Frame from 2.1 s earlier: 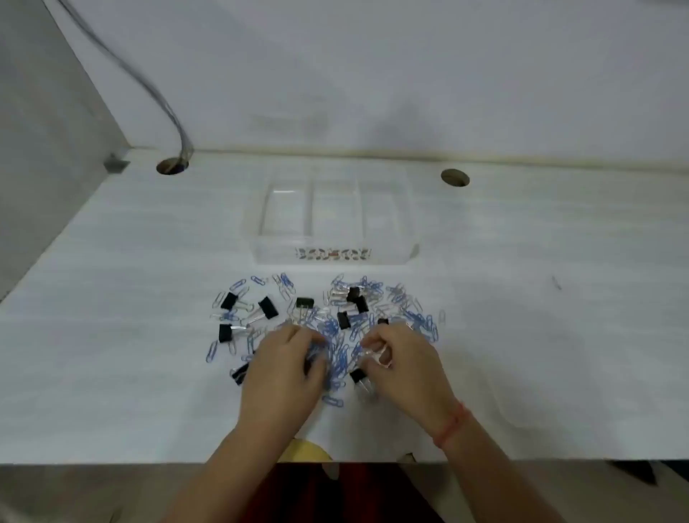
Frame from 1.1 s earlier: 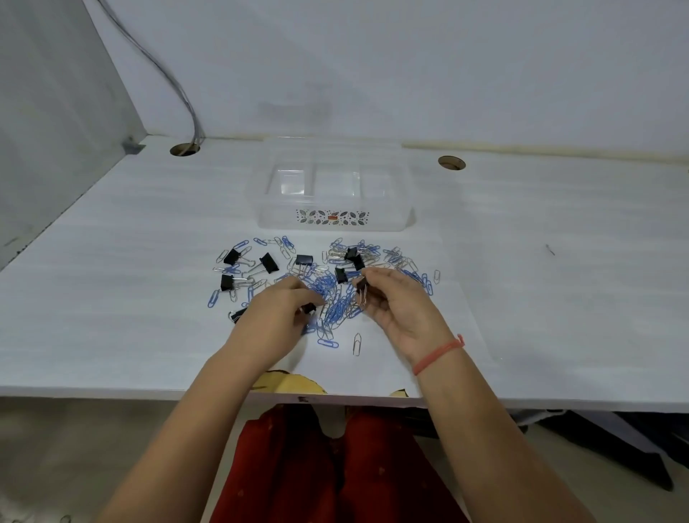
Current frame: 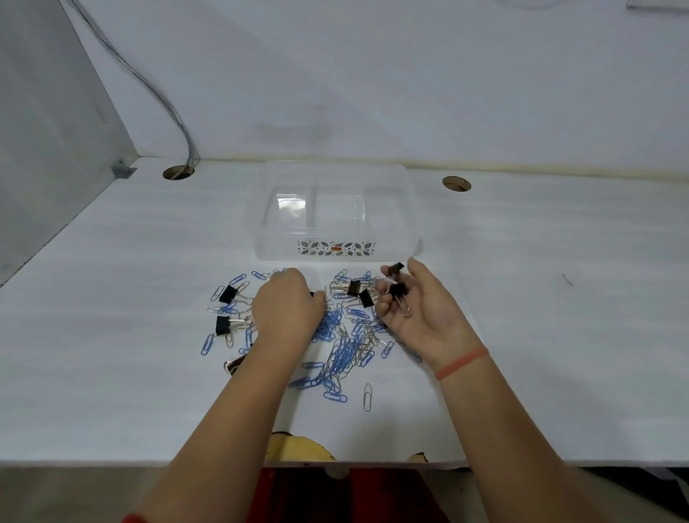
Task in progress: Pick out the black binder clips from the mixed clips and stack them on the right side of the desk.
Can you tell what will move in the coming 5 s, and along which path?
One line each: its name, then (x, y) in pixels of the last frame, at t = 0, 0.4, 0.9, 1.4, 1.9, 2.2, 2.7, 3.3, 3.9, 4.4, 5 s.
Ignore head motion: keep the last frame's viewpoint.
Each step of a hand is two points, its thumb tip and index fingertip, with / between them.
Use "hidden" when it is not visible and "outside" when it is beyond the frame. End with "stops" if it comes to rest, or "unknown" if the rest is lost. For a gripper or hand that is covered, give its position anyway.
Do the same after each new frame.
bunch of black binder clips: (397, 285) (402, 287) (408, 290) (430, 293) (387, 304) (450, 306) (399, 292) (399, 289) (487, 348) (467, 349) (449, 338)
bunch of black binder clips: hidden hidden (351, 287) (336, 280) (340, 305) (351, 315) (357, 335) (353, 320) (427, 360) (467, 404) (467, 404)
left hand: (316, 286)/(297, 292) (312, 268)/(318, 277) (353, 298)/(363, 278) (340, 261)/(353, 275) (336, 291)/(362, 285) (339, 282)/(373, 287) (366, 298)/(368, 306) (381, 310)/(382, 316) (401, 308)/(444, 334) (408, 305)/(444, 321) (401, 314)/(421, 321)
right hand: (399, 259)/(384, 272) (380, 280)/(368, 272) (394, 286)/(387, 281) (431, 261)/(417, 277) (374, 307)/(373, 293) (457, 274)/(433, 290) (403, 249)/(388, 279) (393, 257)/(381, 282) (489, 321)/(484, 328) (480, 343)/(474, 325) (467, 336)/(448, 326)

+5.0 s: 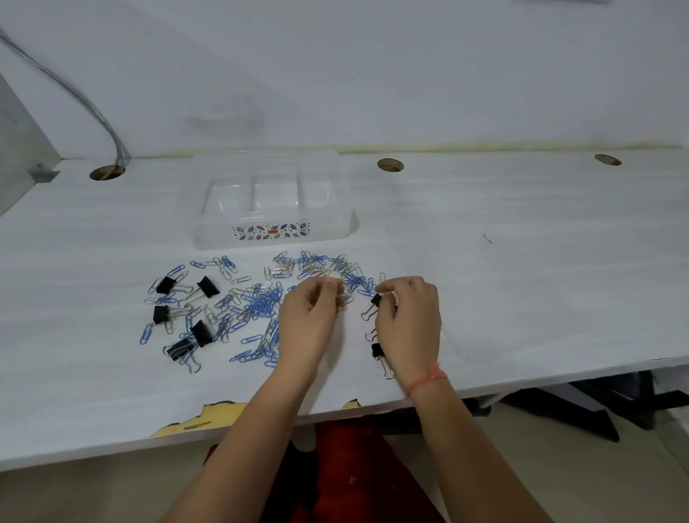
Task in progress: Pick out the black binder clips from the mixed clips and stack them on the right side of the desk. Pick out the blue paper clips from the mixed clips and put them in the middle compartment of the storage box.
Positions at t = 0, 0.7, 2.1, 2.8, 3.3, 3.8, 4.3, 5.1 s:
bunch of black binder clips: (379, 301) (389, 313) stops
black binder clip: (180, 348) (184, 347) hidden hidden (102, 321) (80, 327) (45, 343) (53, 353)
black binder clip: (160, 314) (160, 314) (136, 312) (111, 291) (107, 318) (80, 324) (40, 339) (39, 345)
black binder clip: (201, 333) (201, 333) hidden (210, 278) (164, 298) (117, 318) (68, 338) (84, 342)
black binder clip: (208, 287) (208, 287) (205, 287) (207, 271) (159, 291) (109, 313) (58, 334) (82, 323)
black binder clip: (166, 285) (166, 285) (166, 285) (166, 285) (168, 281) (172, 251) (40, 331) (51, 326)
left hand: (328, 281)/(347, 286) (184, 354)/(182, 334) (156, 305)/(163, 297) (111, 302)/(120, 296) (100, 298)/(97, 305) (65, 305)/(83, 298) (19, 318)/(52, 315) (179, 360)/(163, 326)
right hand: (392, 295)/(376, 290) (245, 332)/(232, 323) (215, 288)/(199, 266) (175, 246)/(192, 258) (159, 285)/(172, 273) (145, 254)/(153, 259) (50, 315)/(51, 323) (274, 380)/(283, 334)

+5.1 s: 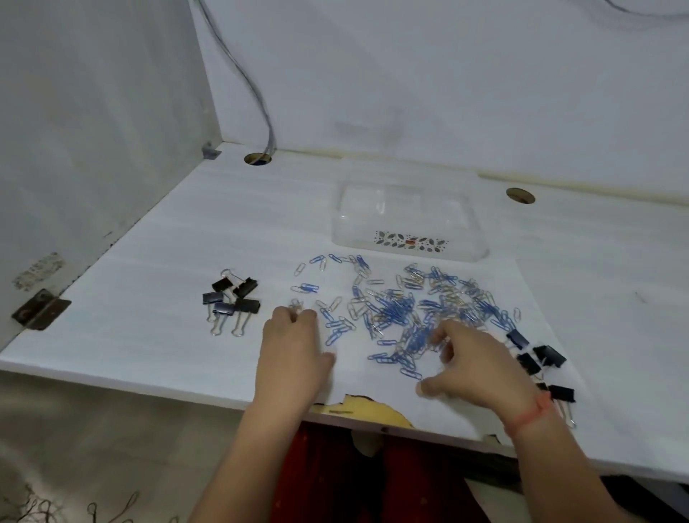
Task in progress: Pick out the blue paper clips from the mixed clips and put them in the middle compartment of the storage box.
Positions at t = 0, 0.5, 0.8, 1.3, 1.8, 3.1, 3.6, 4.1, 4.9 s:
bunch of blue and silver paper clips: (420, 310) (405, 314) (418, 314) (461, 299) (435, 306) (396, 319) (387, 314) (382, 316) (392, 313)
left hand: (327, 344)/(315, 309) (342, 326)/(353, 306) (385, 323)/(397, 309) (450, 301)/(460, 288) (407, 299)/(411, 284) (321, 265)/(315, 260) (353, 263)/(361, 257) (342, 276)/(357, 266) (384, 334)/(379, 302)
right hand: (416, 390)/(425, 347) (463, 335)/(463, 318) (427, 331)/(417, 315) (509, 326)/(515, 312) (504, 296)/(492, 288) (419, 270)/(406, 268) (384, 268)/(368, 263) (380, 274)/(361, 277) (413, 337)/(393, 293)

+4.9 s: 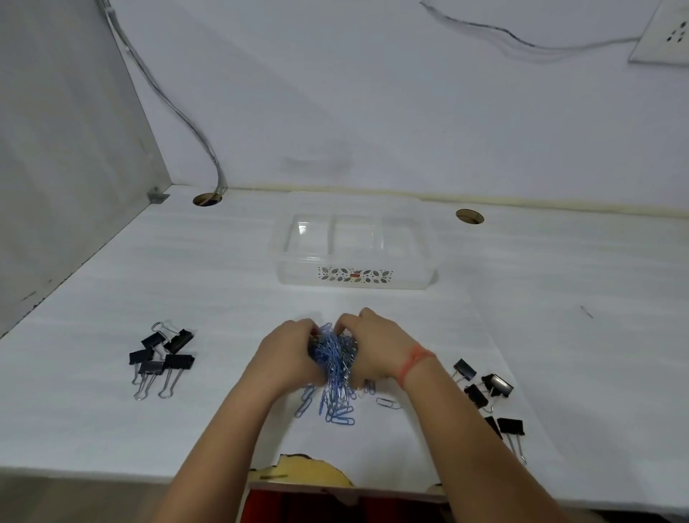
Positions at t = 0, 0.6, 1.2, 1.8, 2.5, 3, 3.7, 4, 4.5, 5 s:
bunch of blue and silver paper clips: (334, 354) (329, 330) (360, 202) (354, 249) stops
bunch of blue and silver paper clips: hidden (330, 375) (330, 375) (330, 375) (330, 375) (332, 351) (341, 321) (359, 213) (355, 246) (355, 246)
left hand: (324, 378)/(320, 343) (326, 346)/(330, 328) (350, 216)/(350, 207) (350, 225)/(356, 221) (317, 431)/(294, 326) (321, 363)/(329, 346) (324, 338)/(331, 331) (337, 223)/(344, 221) (342, 236)/(351, 228) (296, 352)/(316, 344)
right hand: (355, 378)/(335, 331) (338, 343)/(331, 331) (363, 221)/(363, 213) (383, 249)/(367, 240) (379, 377)/(365, 338) (334, 360)/(332, 351) (347, 330)/(342, 327) (363, 225)/(359, 219) (374, 234)/(363, 230) (341, 346)/(318, 346)

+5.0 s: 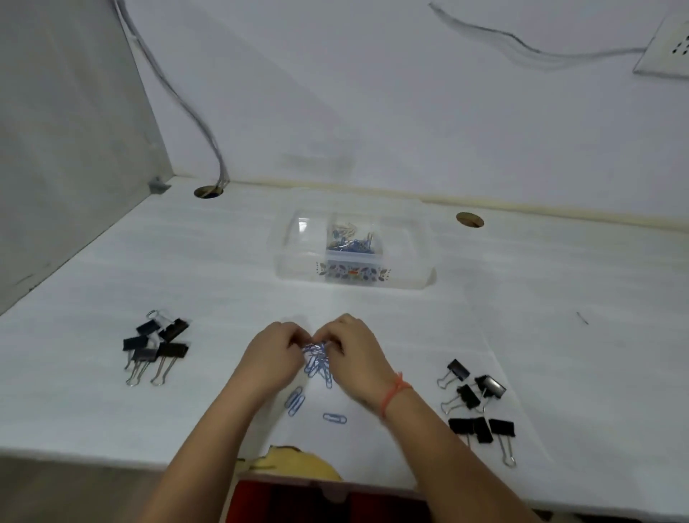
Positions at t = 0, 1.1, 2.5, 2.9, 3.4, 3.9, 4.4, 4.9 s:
small bunch of blue paper clips: (318, 358) (325, 369) (367, 357) (356, 364) (342, 371) (364, 360) (380, 380) (363, 379)
left hand: (289, 347)/(310, 341) (310, 394)/(319, 377) (312, 376)/(306, 369) (306, 411)/(304, 373) (308, 393)/(312, 378) (291, 374)/(302, 362) (299, 381)/(288, 392) (298, 398)/(295, 404)
right hand: (335, 343)/(312, 342) (333, 371)/(330, 363) (346, 333)/(358, 344) (324, 408)/(332, 361) (335, 383)/(338, 388) (348, 350)/(343, 354) (347, 364)/(362, 381) (345, 408)/(351, 412)

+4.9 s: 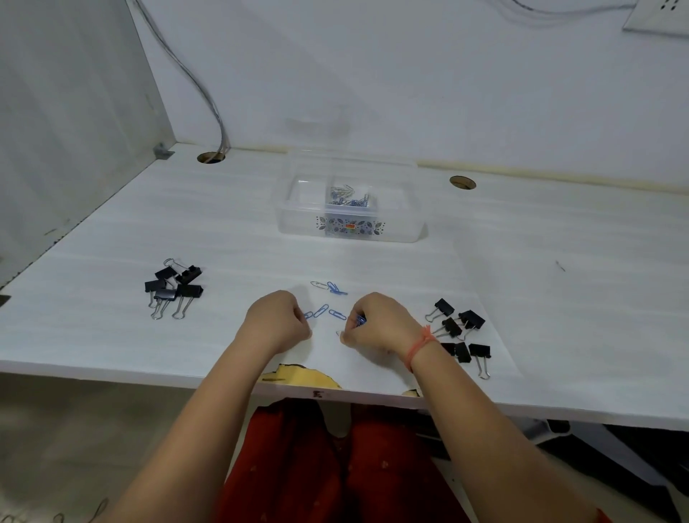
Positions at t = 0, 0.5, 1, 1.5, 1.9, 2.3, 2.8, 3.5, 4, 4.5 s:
small bunch of blue paper clips: (361, 319) (375, 307) (374, 305) (372, 303) (359, 304) (369, 302) (384, 300) (337, 296) (354, 292) (373, 287)
small bunch of blue paper clips: hidden (292, 312) (294, 308) (296, 304) (298, 306) (301, 308) hidden hidden (300, 292) (336, 286)
left hand: (303, 326)/(301, 331) (300, 300)/(313, 299) (309, 315)/(302, 317) (314, 290)/(320, 291) (323, 313)/(319, 310) (314, 299)/(316, 300) (314, 286)/(311, 283) (315, 291)/(311, 296) (301, 282)/(316, 278) (328, 292)/(322, 295)
right hand: (344, 334)/(349, 338) (360, 286)/(353, 291) (354, 317)/(356, 323) (348, 277)/(356, 290) (333, 319)/(340, 301) (342, 309)/(352, 320) (359, 282)/(348, 276) (337, 302)/(346, 312) (352, 292)/(342, 283) (358, 264)/(362, 276)

